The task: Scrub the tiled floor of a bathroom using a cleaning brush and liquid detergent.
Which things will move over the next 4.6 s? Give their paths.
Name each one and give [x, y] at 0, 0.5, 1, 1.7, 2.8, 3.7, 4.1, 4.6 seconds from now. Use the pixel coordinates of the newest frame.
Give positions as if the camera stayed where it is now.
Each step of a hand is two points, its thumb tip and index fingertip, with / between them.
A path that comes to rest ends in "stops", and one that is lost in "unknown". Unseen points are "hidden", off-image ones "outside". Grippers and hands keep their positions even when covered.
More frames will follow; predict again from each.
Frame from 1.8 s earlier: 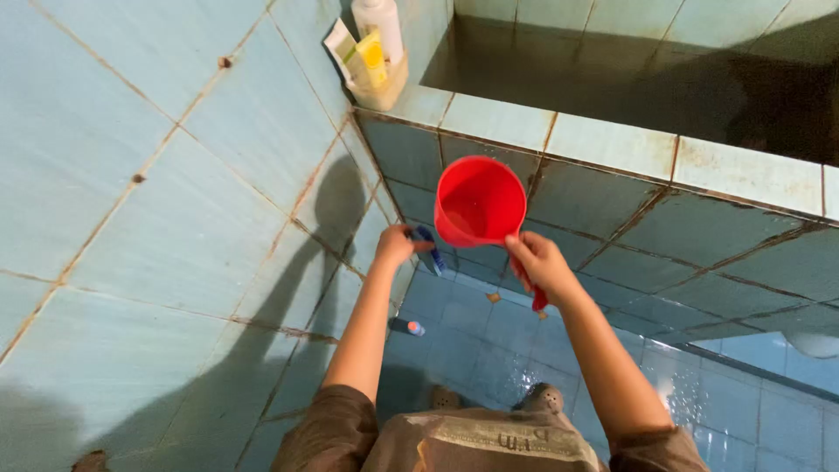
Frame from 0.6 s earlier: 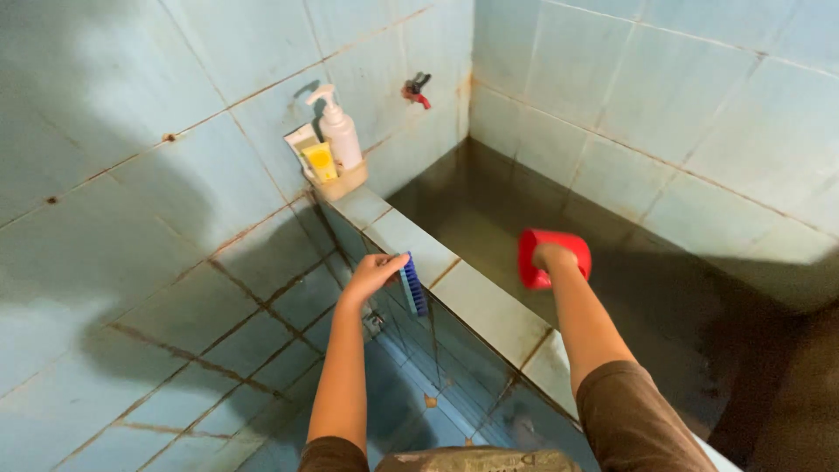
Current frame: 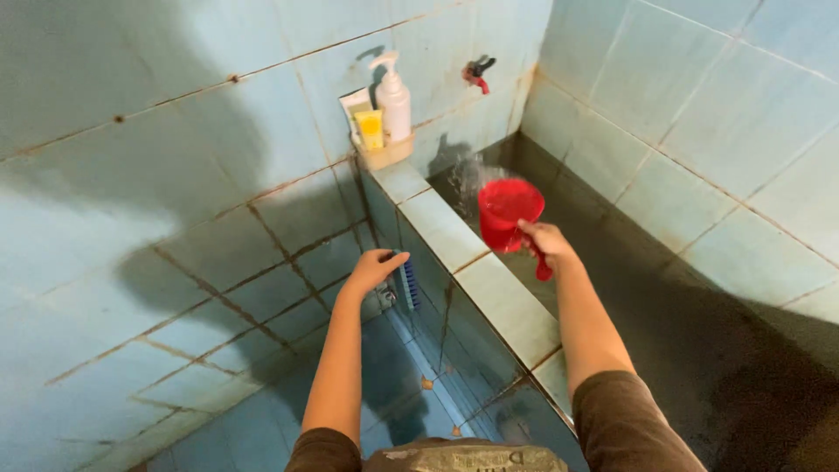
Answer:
red plastic water dipper: [510, 214] [502, 213] [523, 338] [491, 413] [578, 469] stops
blue scrub brush: [408, 282] [427, 315] [453, 370] [461, 403] hidden [468, 422] [483, 392] [482, 386]
detergent bottle with orange cap: [363, 352] [363, 352] [363, 352] [363, 352] [363, 352] [341, 351] [334, 344] [343, 344]
left hand: [406, 254]/[400, 261] [435, 316]/[424, 288] [458, 375]/[447, 353] [457, 416]/[459, 402] [481, 439]/[470, 421] [388, 374]/[390, 364] [378, 377]/[371, 372] [385, 377]/[378, 376]
right hand: [519, 221]/[524, 237] [527, 240]/[532, 251] [524, 389]/[527, 392] [500, 462]/[509, 464] [488, 434]/[493, 428] [469, 449]/[466, 413] [493, 402]/[507, 390] [484, 394]/[485, 373]

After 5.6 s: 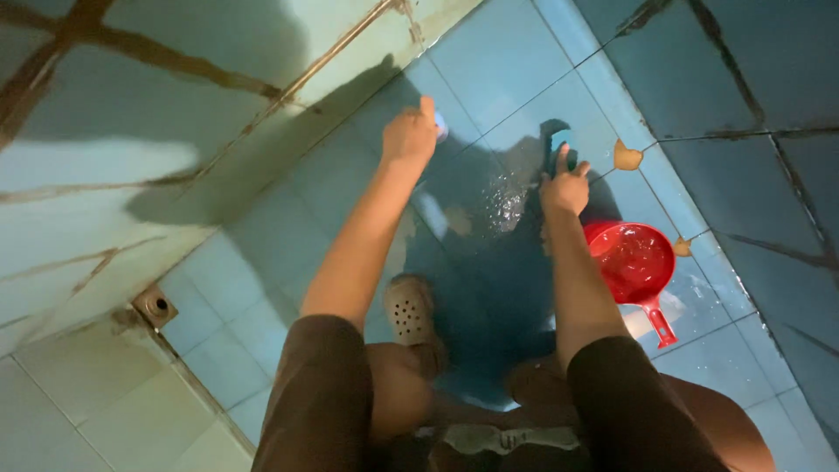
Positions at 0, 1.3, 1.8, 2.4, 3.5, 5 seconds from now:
blue scrub brush: [561, 155] [541, 176] [529, 172] [485, 194] [517, 169] [548, 136]
detergent bottle with orange cap: [437, 127] hidden hidden [417, 145] [419, 140] [495, 174]
left hand: [440, 124]/[424, 110] [435, 113]/[437, 141] [420, 143]/[412, 133] [421, 143]/[409, 131] [422, 144]/[405, 133] [498, 150]/[477, 132]
right hand: [540, 176]/[569, 147] [517, 200]/[531, 167] [507, 194]/[523, 161] [490, 210]/[479, 184] [515, 193]/[521, 159] [535, 142]/[574, 122]

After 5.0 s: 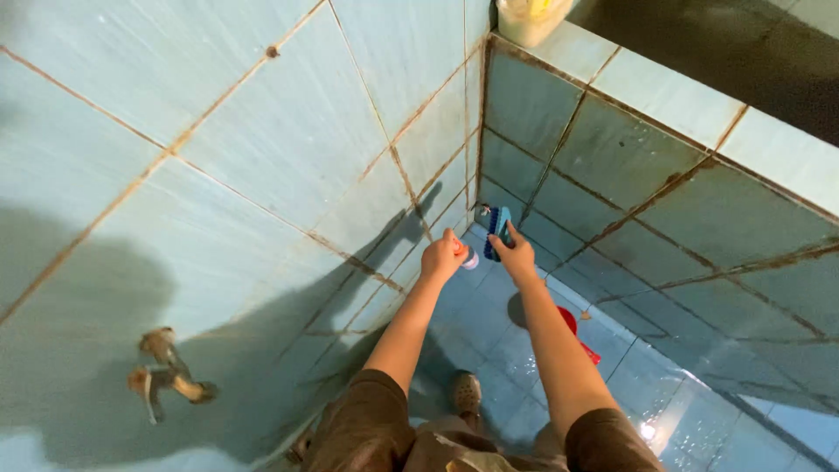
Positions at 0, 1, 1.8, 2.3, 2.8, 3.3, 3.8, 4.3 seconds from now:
blue scrub brush: [497, 233] [520, 246] [521, 249] [547, 257] [551, 268] [528, 263] [508, 279] [505, 288]
detergent bottle with orange cap: [465, 256] [465, 264] [480, 268] [473, 251] [464, 267] [465, 258] [446, 269] [416, 296]
left hand: [470, 248]/[454, 241] [468, 253]/[452, 244] [486, 261]/[471, 252] [477, 248]/[460, 240] [469, 262]/[451, 255] [469, 254]/[451, 249] [451, 270]/[435, 266] [423, 297]/[408, 293]
right hand: [489, 238]/[510, 223] [518, 247]/[530, 238] [520, 247]/[532, 240] [543, 257]/[554, 251] [550, 267]/[561, 261] [528, 263]/[537, 255] [504, 283]/[516, 271] [495, 299]/[511, 281]

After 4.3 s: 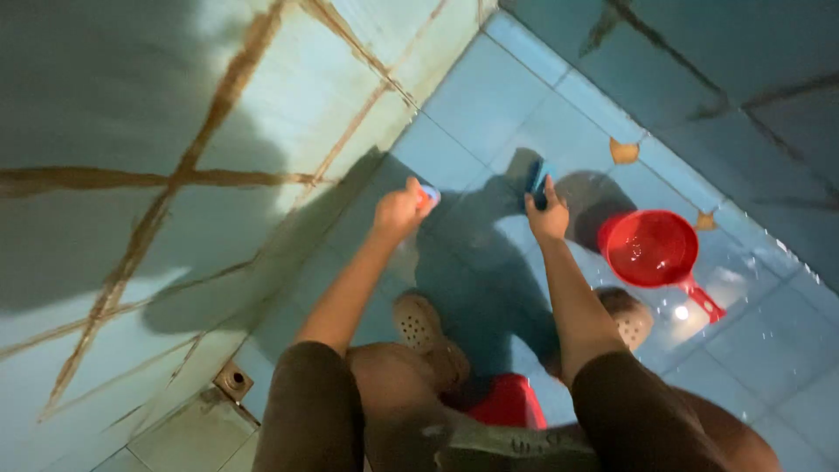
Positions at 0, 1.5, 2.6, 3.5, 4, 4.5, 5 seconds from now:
blue scrub brush: [539, 185] [508, 248] [551, 258] [555, 246] [581, 249] [587, 241] [572, 247]
detergent bottle with orange cap: [426, 198] [428, 216] [489, 191] [454, 192] [451, 200] [457, 190] [459, 187]
left hand: [435, 200]/[416, 194] [425, 202]/[407, 191] [483, 188]/[478, 167] [458, 191]/[444, 177] [453, 189]/[440, 181] [453, 180]/[438, 181] [455, 177]/[441, 176]
right hand: [525, 199]/[549, 176] [497, 259]/[527, 232] [539, 264]/[571, 244] [539, 257]/[558, 237] [558, 263]/[578, 244] [568, 252]/[590, 230] [554, 258]/[576, 236]

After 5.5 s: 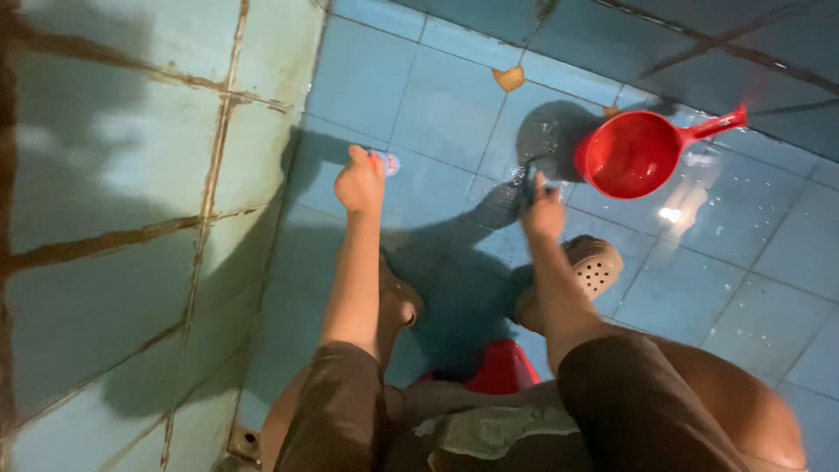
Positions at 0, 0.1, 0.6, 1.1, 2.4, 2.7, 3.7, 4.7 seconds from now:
blue scrub brush: [536, 185] [487, 215] [466, 248] [465, 247] [533, 173] [486, 220] [530, 185] [532, 151]
right hand: [520, 205]/[534, 176] [492, 235]/[487, 208] [476, 246]/[470, 226] [469, 261]/[459, 238] [524, 192]/[530, 163] [498, 226]/[500, 213] [531, 187]/[539, 194] [522, 159]/[537, 171]

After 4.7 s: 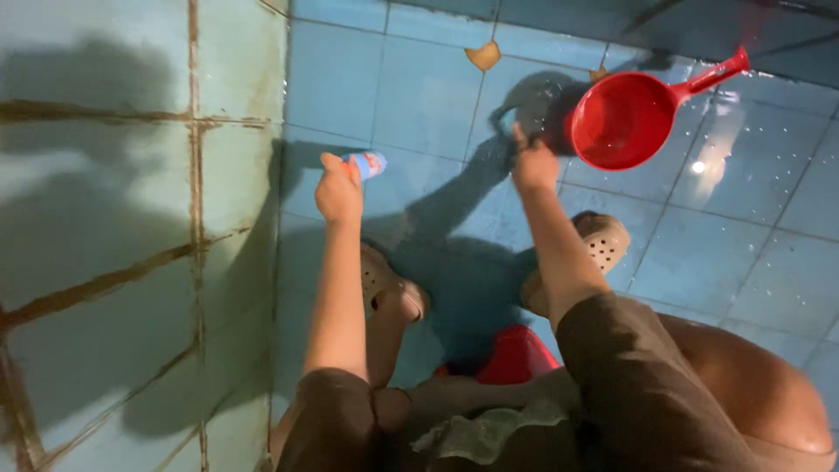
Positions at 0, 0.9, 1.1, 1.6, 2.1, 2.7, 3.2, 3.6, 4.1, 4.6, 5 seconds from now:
red plastic water dipper: [621, 121] [621, 121] [621, 121] [621, 121] [621, 121] [621, 121] [621, 121] [621, 121] [621, 121] [563, 149] [541, 159]
blue scrub brush: [515, 131] [557, 203] [545, 210] [534, 203] [524, 206] [486, 217] [481, 165] [489, 139] [515, 125] [476, 126] [462, 151]
detergent bottle with orange cap: [366, 165] [398, 170] [403, 167] [403, 165] [411, 156] [410, 162] [388, 153] [376, 149] stops
left hand: [350, 156]/[334, 159] [388, 159]/[365, 155] [389, 152]/[369, 151] [398, 157]/[377, 156] [406, 148]/[384, 145] [409, 150]/[388, 149] [385, 138]/[358, 130] [445, 136]/[431, 128] [491, 151]/[492, 147] [455, 135]/[447, 130] [459, 151]/[443, 145]
right hand: [505, 141]/[524, 151] [558, 196]/[561, 216] [541, 209]/[547, 215] [530, 224]/[535, 196] [523, 221]/[528, 194] [484, 237]/[485, 206] [489, 168]/[481, 177] [487, 147]/[487, 154] [515, 136]/[499, 139] [536, 160]/[567, 143] [520, 159]/[528, 166]

